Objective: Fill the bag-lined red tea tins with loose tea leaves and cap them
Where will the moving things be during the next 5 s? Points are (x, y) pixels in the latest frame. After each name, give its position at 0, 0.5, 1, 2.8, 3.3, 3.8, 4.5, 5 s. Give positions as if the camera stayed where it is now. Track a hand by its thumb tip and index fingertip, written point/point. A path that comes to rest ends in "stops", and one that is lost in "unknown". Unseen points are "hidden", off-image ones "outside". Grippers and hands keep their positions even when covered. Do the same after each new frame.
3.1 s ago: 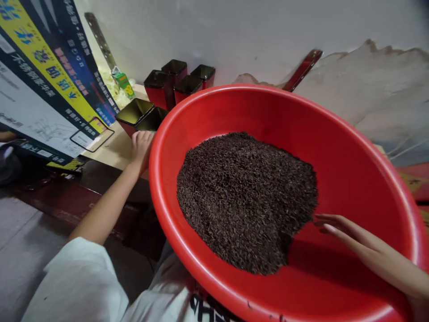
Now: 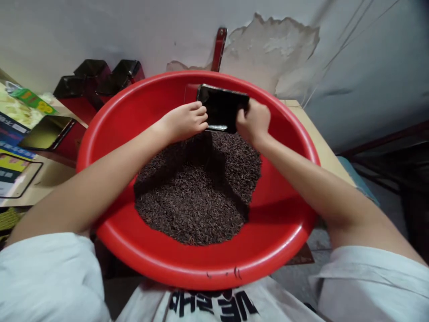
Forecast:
red tea tin with gold diamond label: (216, 107) (207, 121) (205, 122) (206, 120) (205, 126) (205, 126) (203, 123) (201, 125)
rectangular tin lid: (223, 109) (207, 132) (206, 133) (208, 127) (158, 101) (157, 132) (170, 132) (170, 132)
left hand: (199, 128)/(195, 137) (195, 140)/(199, 137) (201, 145)/(202, 143) (211, 139)/(219, 145) (150, 75)/(142, 69) (169, 139)/(171, 139) (204, 149)/(205, 148) unknown
right hand: (240, 111)/(238, 112) (220, 136)/(220, 130) (218, 141)/(218, 133) (224, 139)/(218, 116) (221, 141)/(219, 116) (220, 141)/(219, 116) (216, 144)/(218, 123) (212, 149)/(218, 119)

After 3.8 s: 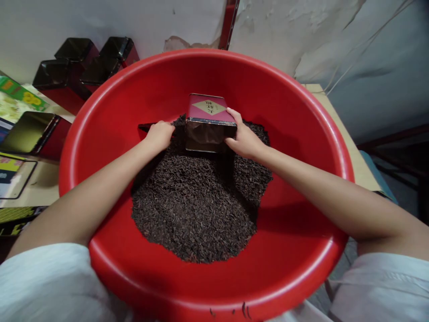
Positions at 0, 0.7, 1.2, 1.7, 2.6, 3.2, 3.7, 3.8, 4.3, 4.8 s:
red tea tin with gold diamond label: (209, 123) (207, 119) (203, 122) (202, 125) (205, 117) (207, 115) (203, 115) (202, 115) (198, 113) (199, 114)
rectangular tin lid: (153, 131) (166, 135) stops
translucent plastic liner bag: (206, 134) hidden hidden hidden (205, 143) (215, 148) (233, 133) (236, 129) (214, 144) (210, 150)
left hand: (168, 137)/(171, 136) (208, 151)/(209, 149) unknown
right hand: (226, 140)/(227, 109) (222, 143)/(225, 117) (217, 150)/(225, 113) (221, 149)/(221, 115) (219, 139)/(219, 111) (213, 143)/(218, 145) (250, 115)/(239, 112) (259, 111)/(237, 114) (217, 134)/(224, 148) (209, 148)/(213, 146)

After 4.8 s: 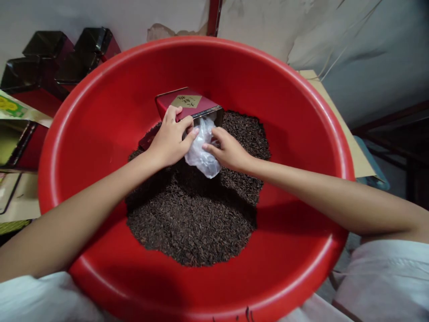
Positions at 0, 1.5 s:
red tea tin with gold diamond label: (189, 111) (202, 110)
translucent plastic liner bag: (203, 148) (198, 134)
left hand: (197, 131)/(192, 133) (189, 144)/(201, 127)
right hand: (202, 147)/(207, 145) (204, 155)/(203, 155)

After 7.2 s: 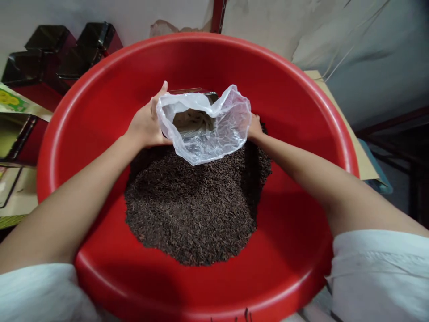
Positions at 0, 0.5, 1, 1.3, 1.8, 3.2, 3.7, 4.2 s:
translucent plastic liner bag: hidden (202, 121) (206, 122) (207, 123) (208, 128) hidden hidden (201, 122)
handful of dark tea leaves: hidden hidden (210, 171) (211, 182) (217, 188) hidden hidden hidden

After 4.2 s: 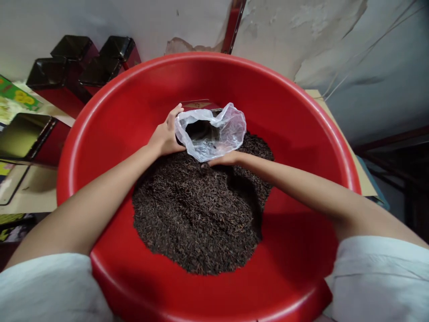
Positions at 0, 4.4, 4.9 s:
left hand: (188, 146)/(188, 109) (186, 151)/(194, 121) unknown
right hand: (204, 172)/(201, 161) (203, 198)/(204, 191) (208, 212)/(204, 194)

